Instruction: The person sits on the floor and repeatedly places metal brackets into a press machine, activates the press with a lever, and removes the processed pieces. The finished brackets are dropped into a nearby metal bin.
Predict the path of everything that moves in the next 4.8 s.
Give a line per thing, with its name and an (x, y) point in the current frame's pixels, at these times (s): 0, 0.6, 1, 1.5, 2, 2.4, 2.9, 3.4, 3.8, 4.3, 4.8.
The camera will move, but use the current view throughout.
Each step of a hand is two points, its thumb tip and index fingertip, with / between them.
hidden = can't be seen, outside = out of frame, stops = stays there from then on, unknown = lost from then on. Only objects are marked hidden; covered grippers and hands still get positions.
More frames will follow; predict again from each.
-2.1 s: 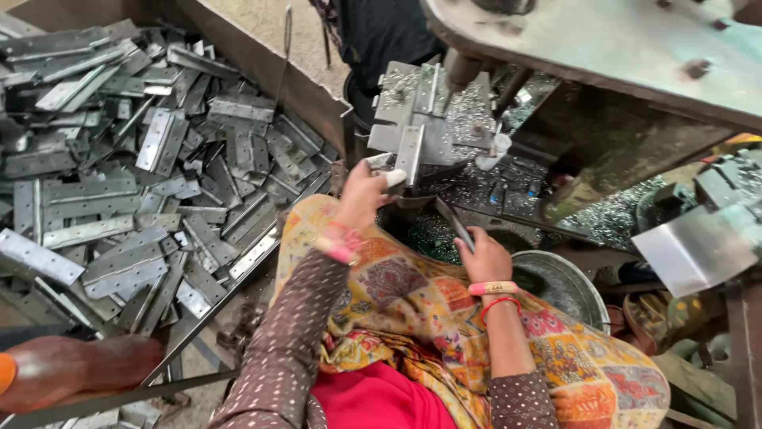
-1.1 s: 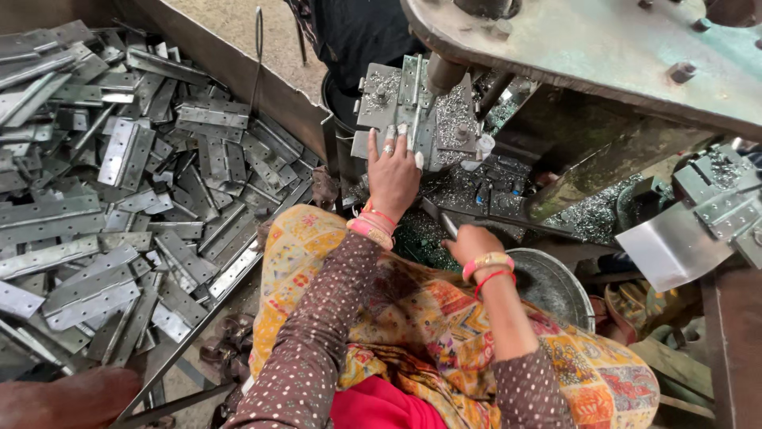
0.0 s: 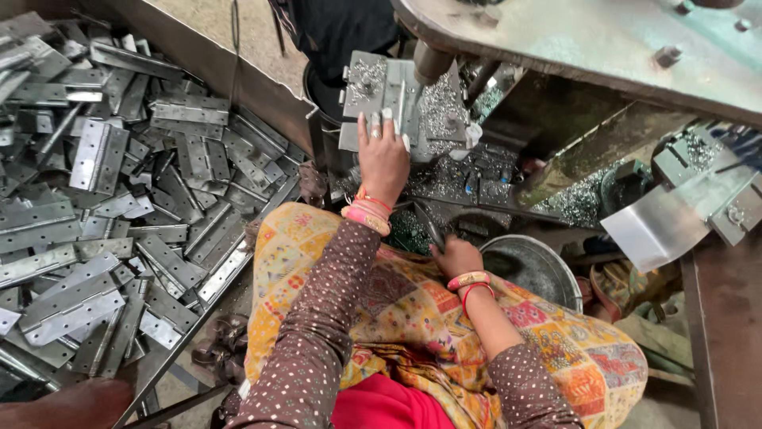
bent metal press lever: (429, 226) (431, 227) (439, 213) (432, 221) (434, 215) (431, 208) (433, 213) (423, 225) (428, 223) (428, 231) (433, 214)
perforated steel hinge bracket: (401, 102) (405, 93) (406, 94) (403, 74) (406, 152) (409, 105) (377, 124) (397, 118) (399, 116) (402, 104) (403, 97)
left hand: (400, 144)/(394, 138) (406, 131)/(401, 129) (405, 134)/(402, 132) (401, 116)/(398, 117) (405, 181)/(402, 170) (409, 130)/(402, 117) (379, 149)/(359, 135) (401, 150)/(391, 141) (401, 149)/(390, 143) (404, 142)/(395, 134) (405, 142)/(400, 135)
right hand: (432, 249)/(450, 251) (435, 246)/(451, 248) (438, 236)/(457, 232) (432, 242)/(448, 244) (445, 216)/(453, 214) (446, 216)/(454, 212) (435, 224)/(446, 214) (424, 248)/(441, 249) (426, 254)/(444, 243) (429, 250)/(443, 253) (434, 237)/(452, 232)

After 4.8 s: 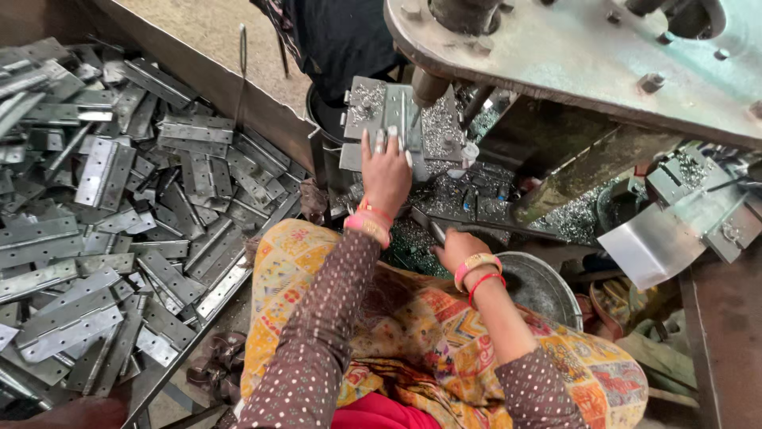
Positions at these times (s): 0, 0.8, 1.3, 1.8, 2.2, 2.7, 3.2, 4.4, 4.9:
bent metal press lever: (432, 229) (424, 235) (429, 234) (424, 245) (433, 224) (440, 227) (437, 226) (426, 232) (426, 233)
perforated steel hinge bracket: (402, 117) (400, 111) (401, 111) (392, 97) stops
perforated steel hinge bracket: hidden hidden hidden hidden hidden hidden hidden (361, 145) (395, 149)
left hand: (405, 160)/(400, 153) (401, 162)/(396, 157) (402, 159)/(396, 157) (395, 140)/(393, 133) (271, 150)/(268, 143) (227, 181)/(196, 179) (218, 183)/(178, 197) (358, 183)/(359, 177) (398, 180)/(387, 170)
right hand: (433, 252)/(451, 246) (425, 256)/(441, 257) (429, 256)/(446, 252) (423, 264)/(437, 268) (439, 251)/(452, 252) (440, 251)/(451, 249) (438, 250)/(449, 248) (426, 255)/(443, 254) (423, 257)/(442, 254)

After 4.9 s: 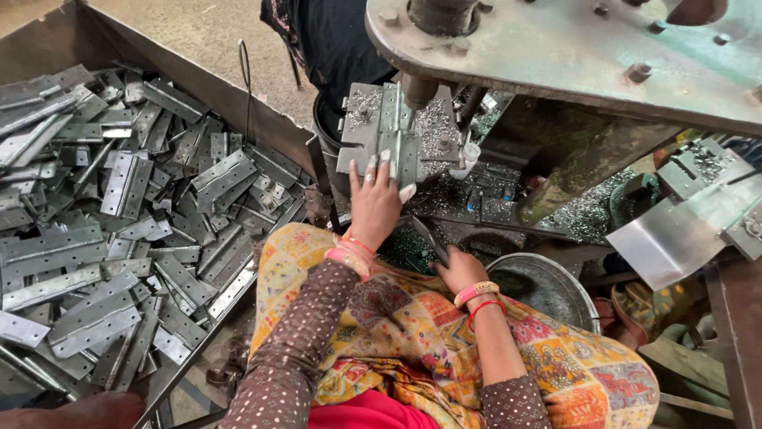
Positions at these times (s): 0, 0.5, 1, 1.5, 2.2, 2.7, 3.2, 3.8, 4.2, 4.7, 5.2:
perforated steel hinge bracket: (396, 157) (397, 147) (397, 151) (397, 134) (400, 116) (402, 120) (400, 116) (403, 113) (407, 166) (407, 133) (385, 160)
left hand: (399, 188)/(390, 178) (401, 179)/(391, 173) (403, 177)/(391, 172) (404, 166)/(392, 161) (404, 164)/(400, 158) (402, 153)/(399, 154) (398, 149)/(393, 150) (401, 147)/(396, 146) (404, 197)/(398, 187) (402, 145)/(401, 135) (389, 178)/(363, 156)
right hand: (429, 264)/(449, 261) (433, 264)/(450, 269) (429, 268)/(448, 270) (432, 273)/(445, 272) (431, 271)/(446, 273) (436, 265)/(455, 264) (434, 258)/(452, 254) (430, 270)/(446, 267) (442, 234)/(452, 223) (438, 233)/(447, 226) (436, 236)/(441, 235)

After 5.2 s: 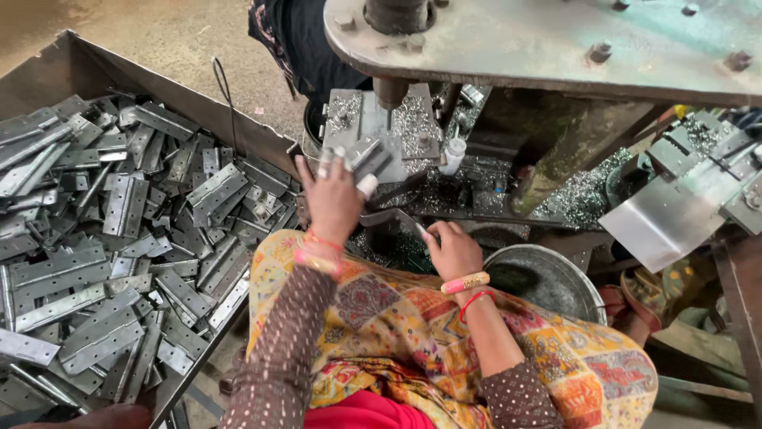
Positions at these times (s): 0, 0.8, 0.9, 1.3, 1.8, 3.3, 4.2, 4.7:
bent metal press lever: (414, 228) (424, 243) (426, 240) (424, 248) (432, 231) (439, 231) (437, 231) (425, 238)
perforated steel hinge bracket: (367, 161) (376, 144) (378, 146) (374, 134) (383, 128) (377, 105) stops
perforated steel hinge bracket: (217, 192) (217, 192) (217, 192) (217, 192) (217, 192) (217, 192) (219, 161) (320, 150)
left hand: (373, 178)/(346, 159) (377, 180)/(373, 172) (378, 177)/(376, 174) (376, 166)/(370, 158) (390, 164)/(386, 162) (280, 174)/(281, 164) (231, 187)/(230, 181) (306, 155)/(311, 133)
right hand: (426, 233)/(432, 231) (428, 264)/(443, 259) (426, 264)/(446, 262) (426, 265)/(441, 264) (432, 256)/(453, 253) (443, 254)/(462, 247) (437, 255)/(459, 252) (429, 260)/(448, 256)

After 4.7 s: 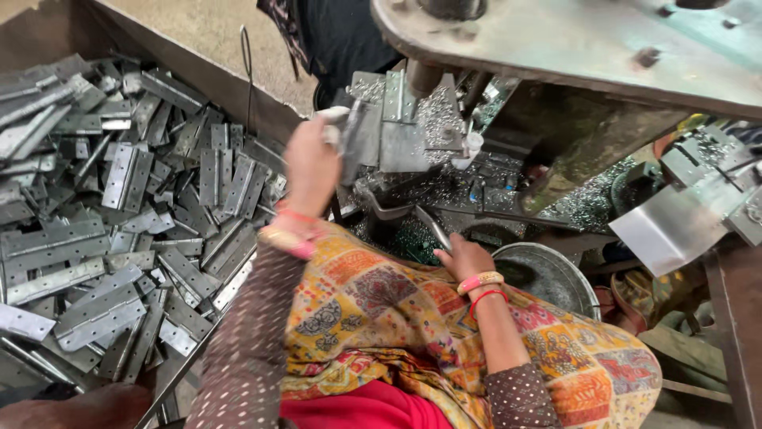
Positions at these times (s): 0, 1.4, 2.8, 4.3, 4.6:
perforated steel hinge bracket: (352, 131) (396, 130) (400, 103) (423, 164) (402, 111)
left hand: (329, 136)/(336, 114) (399, 162)/(390, 148) (405, 151)/(399, 145) (410, 177)/(410, 166) (403, 126)/(399, 122)
right hand: (436, 251)/(455, 248) (430, 255)/(442, 260) (434, 258)/(447, 260) (441, 225)/(449, 223) (438, 225)/(447, 222)

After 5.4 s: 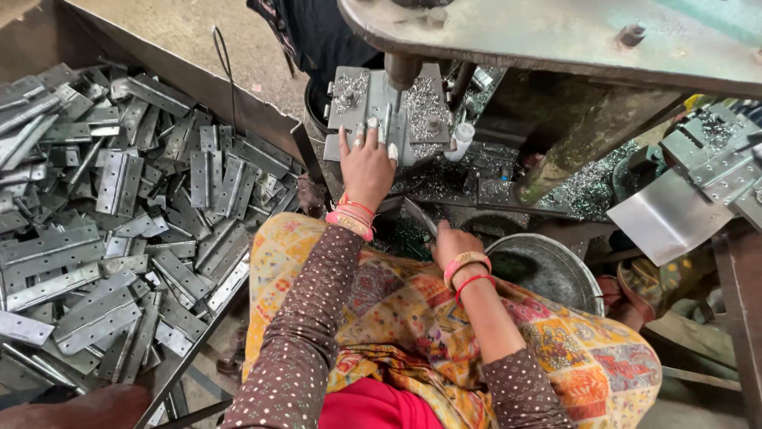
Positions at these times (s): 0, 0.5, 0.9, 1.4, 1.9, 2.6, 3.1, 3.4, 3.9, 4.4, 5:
bent metal press lever: (423, 219) (427, 224) (427, 230) (432, 218) (428, 233) (437, 237) (443, 222) (445, 219) (440, 228) (430, 225) (431, 237)
perforated steel hinge bracket: (386, 125) (388, 124) (386, 113) (385, 110) (387, 100) (387, 93) (389, 87) stops
perforated steel hinge bracket: (236, 188) (236, 188) (236, 188) (236, 188) (236, 188) (236, 188) (236, 170) (245, 169) (253, 155) (391, 147) (390, 134)
left hand: (391, 153)/(379, 152) (387, 158)/(380, 153) (388, 142)/(383, 136) (390, 154)/(385, 144) (394, 155)/(389, 149) (398, 128)/(398, 120) (259, 180)/(235, 168) (266, 195)/(248, 183) (264, 182)/(243, 169) (406, 182)/(384, 171) (391, 160)/(384, 152)
right hand: (431, 246)/(446, 238) (427, 248)/(442, 256) (429, 249)/(440, 250) (431, 242)/(452, 236) (431, 251)/(444, 246) (441, 256)/(458, 251) (442, 242)/(463, 239) (445, 241)/(461, 238) (437, 248)/(457, 245) (433, 247)/(453, 245) (431, 258)/(444, 260)

